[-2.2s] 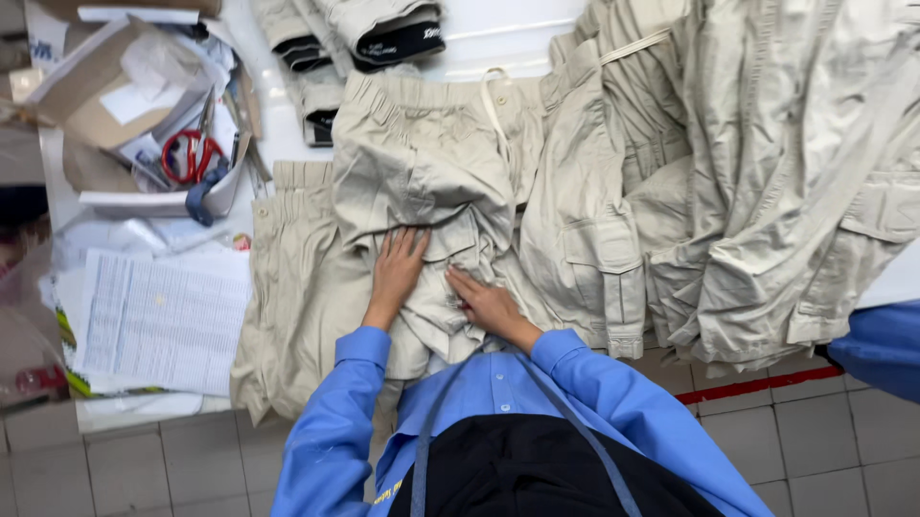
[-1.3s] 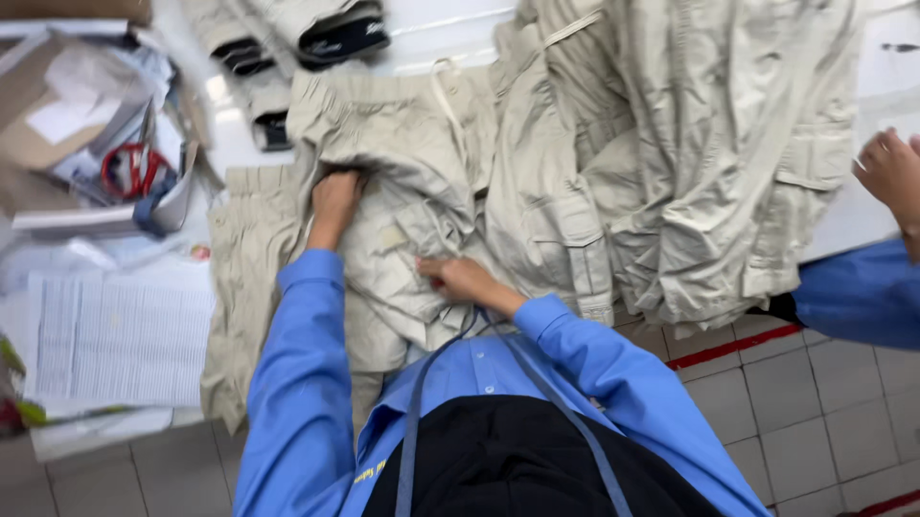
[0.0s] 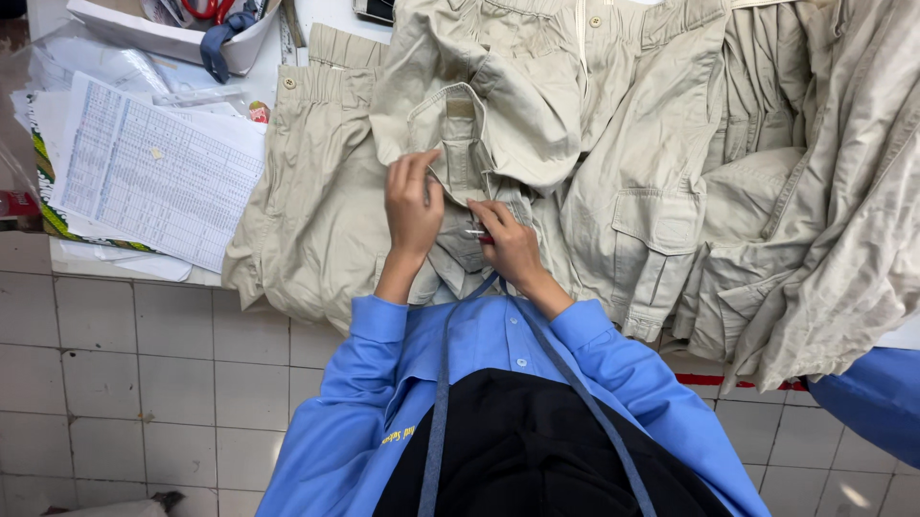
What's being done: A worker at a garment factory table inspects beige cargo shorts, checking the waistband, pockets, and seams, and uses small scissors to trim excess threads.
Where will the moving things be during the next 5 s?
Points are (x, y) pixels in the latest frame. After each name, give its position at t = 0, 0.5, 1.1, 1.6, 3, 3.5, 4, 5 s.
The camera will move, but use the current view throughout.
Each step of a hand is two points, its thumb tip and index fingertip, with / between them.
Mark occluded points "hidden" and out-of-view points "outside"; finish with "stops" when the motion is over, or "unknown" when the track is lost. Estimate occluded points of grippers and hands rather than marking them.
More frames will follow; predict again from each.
beige cargo shorts: (539, 136) (541, 145) (543, 158) (551, 150) (541, 148) stops
small red thread snips: (479, 234) (512, 168) (546, 229) hidden (502, 236) (528, 217) (506, 237) (524, 140)
left hand: (431, 182)/(441, 157) (487, 200)/(476, 184) (460, 219)/(455, 215) (474, 221)/(473, 214) (471, 236)/(465, 220) (472, 235)/(466, 218) (479, 234)/(474, 223) (401, 162)/(355, 127)
right hand: (484, 235)/(467, 212) (492, 175)/(508, 144) (536, 226)/(532, 218) (534, 205)/(523, 198) (475, 237)/(480, 221) (506, 215)/(510, 216) (498, 242)/(512, 242) (492, 153)/(506, 140)

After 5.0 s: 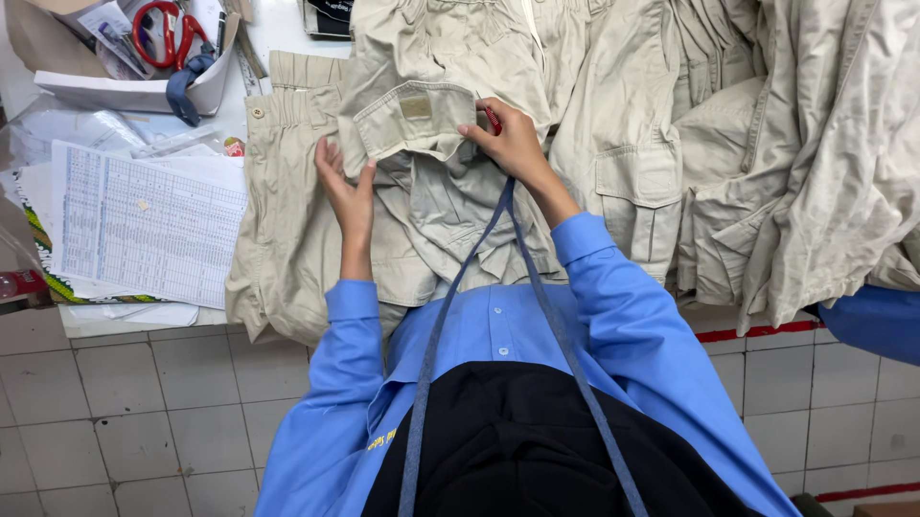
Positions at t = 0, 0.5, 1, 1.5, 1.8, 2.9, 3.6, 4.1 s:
beige cargo shorts: (510, 122) (510, 104) (506, 90) (511, 106) (511, 117) (515, 124) stops
small red thread snips: (492, 119) (527, 67) (522, 90) (453, 173) (476, 174) (493, 210) (497, 210) (506, 214)
left hand: (377, 164)/(327, 138) (413, 148)/(405, 131) (384, 151)/(419, 114) (406, 136)/(433, 119) (444, 204)/(442, 160) (442, 210)/(447, 187) (361, 147)/(381, 136) (434, 191)/(449, 162)
right hand: (463, 138)/(474, 123) (503, 88)/(513, 83) (519, 106)/(494, 86) (467, 169)/(446, 148) (475, 188)/(463, 167) (487, 221)/(485, 208) (494, 219)/(491, 203) (500, 222)/(491, 201)

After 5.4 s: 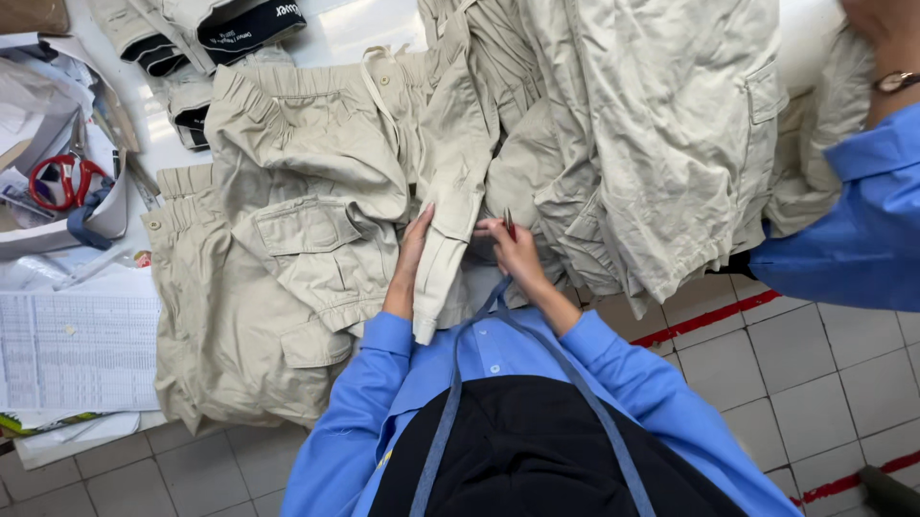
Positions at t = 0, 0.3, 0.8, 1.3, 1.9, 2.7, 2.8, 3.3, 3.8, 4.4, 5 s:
beige cargo shorts: (367, 180) (352, 194) (359, 193) (363, 195) (360, 199) (362, 182) (365, 182) (355, 196) (354, 191) (358, 184) (356, 178)
small red thread snips: (509, 225) (442, 207) (489, 208) (486, 197) (475, 234) (462, 275) (458, 280) (455, 291) (465, 194) (435, 197) (462, 191)
left hand: (434, 212)/(440, 210) (377, 228)/(385, 221) (394, 244)/(403, 241) (389, 225)/(381, 235) (424, 235)/(443, 220) (426, 221)/(433, 219) (416, 211)/(424, 209) (416, 167)/(410, 165) (436, 227)/(426, 209) (425, 228)/(417, 212) (440, 226)/(416, 210)
right hand: (493, 226)/(482, 229) (441, 189)/(424, 209) (448, 211)/(458, 211) (474, 216)/(482, 199) (466, 299)/(441, 267) (465, 293)/(437, 267) (464, 294)/(437, 268) (458, 304)/(433, 277) (458, 208)/(453, 196) (441, 211)/(434, 197) (441, 201)/(444, 199)

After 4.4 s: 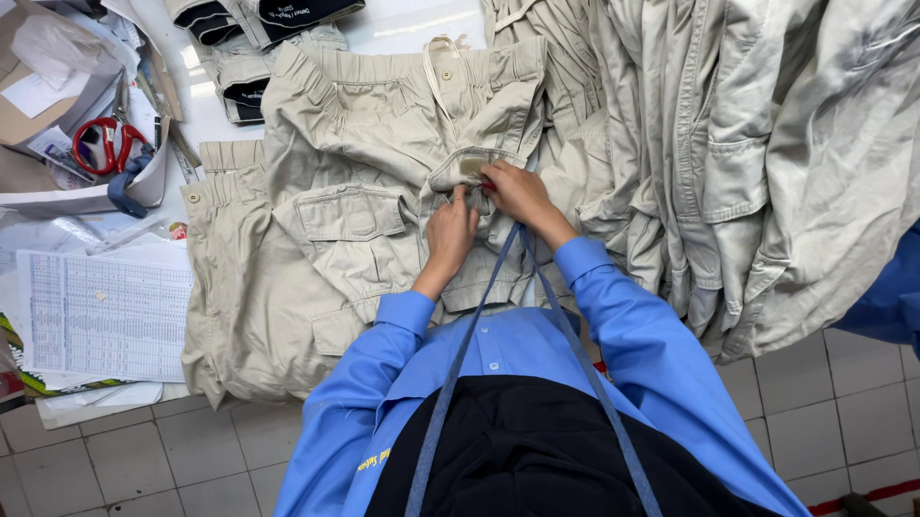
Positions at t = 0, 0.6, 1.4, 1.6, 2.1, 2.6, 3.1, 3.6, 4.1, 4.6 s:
beige cargo shorts: (410, 165) (412, 160) (421, 159) (411, 166) (411, 167) (410, 171) (408, 176) (410, 180) (413, 179) (425, 182)
small red thread snips: (486, 184) (523, 183) (520, 201) (494, 194) (489, 197) (518, 198) (552, 212) (542, 221) (542, 218) (532, 220)
left hand: (475, 216)/(468, 198) (489, 215)/(466, 197) (469, 209)/(465, 221) (462, 206)/(458, 215) (475, 223)/(465, 219) (479, 239)/(463, 230) (511, 228)/(505, 219) (506, 228)/(501, 218) (521, 226)/(521, 197) (507, 203)/(496, 209)
right hand: (491, 199)/(485, 184) (501, 191)/(504, 189) (498, 208)/(499, 195) (488, 212)/(487, 190) (489, 216)/(492, 205) (500, 207)/(504, 209) (538, 215)/(543, 215) (515, 241)/(521, 230) (522, 216)/(522, 231) (520, 231)/(533, 216)

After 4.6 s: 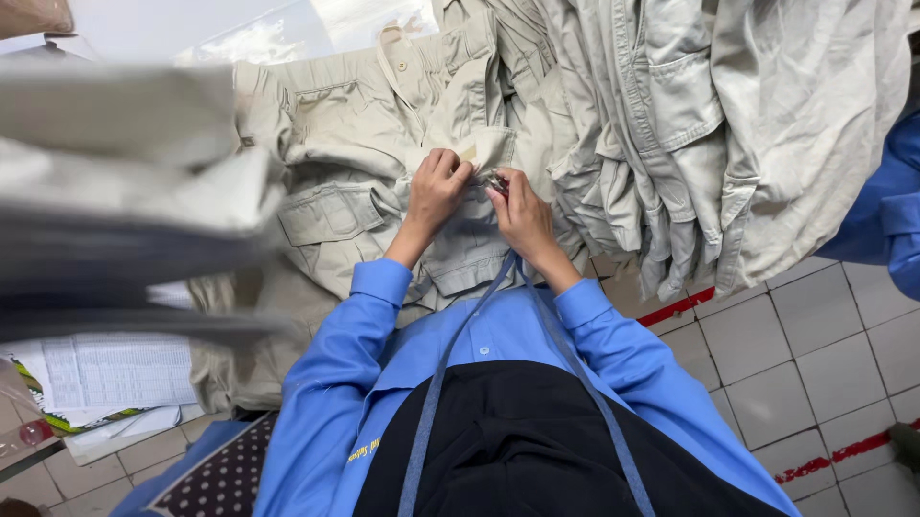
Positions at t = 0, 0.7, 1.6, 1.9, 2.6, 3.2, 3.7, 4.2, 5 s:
beige cargo shorts: (388, 165) (396, 167) (391, 163) (386, 160) (375, 167) (379, 164) (382, 180) (376, 183) (369, 176)
small red thread snips: (499, 185) (530, 178) (538, 177) (512, 180) (502, 187) (562, 278) (468, 199) (481, 131) (543, 187)
left hand: (474, 174)/(464, 182) (428, 172)/(420, 187) (475, 210)/(473, 209) (481, 227)/(481, 227) (484, 242)/(486, 240) (486, 237)/(476, 227) (428, 210)/(401, 205) (444, 264)/(429, 242) (391, 232)/(389, 201)
right hand: (489, 198)/(500, 182) (511, 185)/(524, 171) (522, 176)/(523, 175) (505, 191)/(510, 188) (493, 198)/(494, 198) (551, 291)/(552, 291) (457, 214)/(454, 181) (469, 143)/(476, 120) (507, 196)/(501, 185)

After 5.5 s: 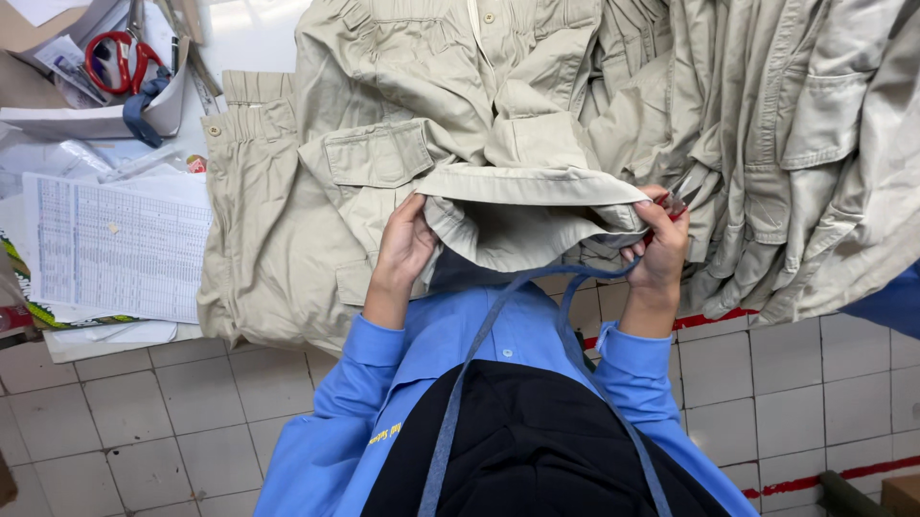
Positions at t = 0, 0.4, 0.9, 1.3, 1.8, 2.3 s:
beige cargo shorts: (460, 122) (468, 138) (457, 140) (464, 144) (441, 198) (460, 306)
small red thread snips: (678, 203) (713, 237) outside outside (584, 70) (557, 232)
left hand: (425, 203)/(433, 200) (464, 225)/(463, 228) (366, 11)/outside (371, 20)/(338, 19) (132, 223)/(131, 217) (405, 145)/(400, 141)
right hand: (642, 208)/(637, 208) (686, 220)/(682, 230) (574, 24)/(585, 33) (579, 11)/(602, 4) (785, 187)/(761, 153) (524, 274)/(516, 247)

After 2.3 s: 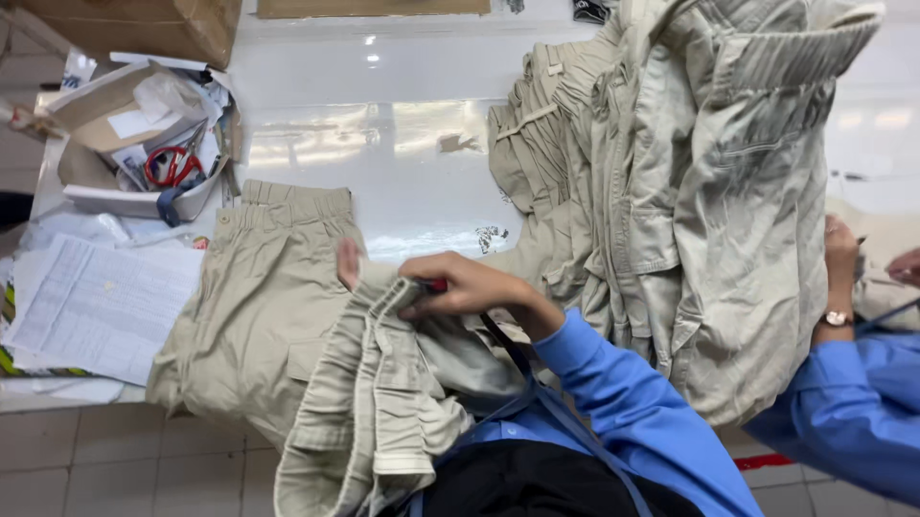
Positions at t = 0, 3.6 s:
beige cargo shorts: (395, 388) (248, 297)
beige cargo shorts: (755, 208) (411, 386)
left hand: (368, 243)/(364, 239) (253, 456)/(249, 463)
right hand: (406, 313)/(404, 295) (544, 366)/(539, 350)

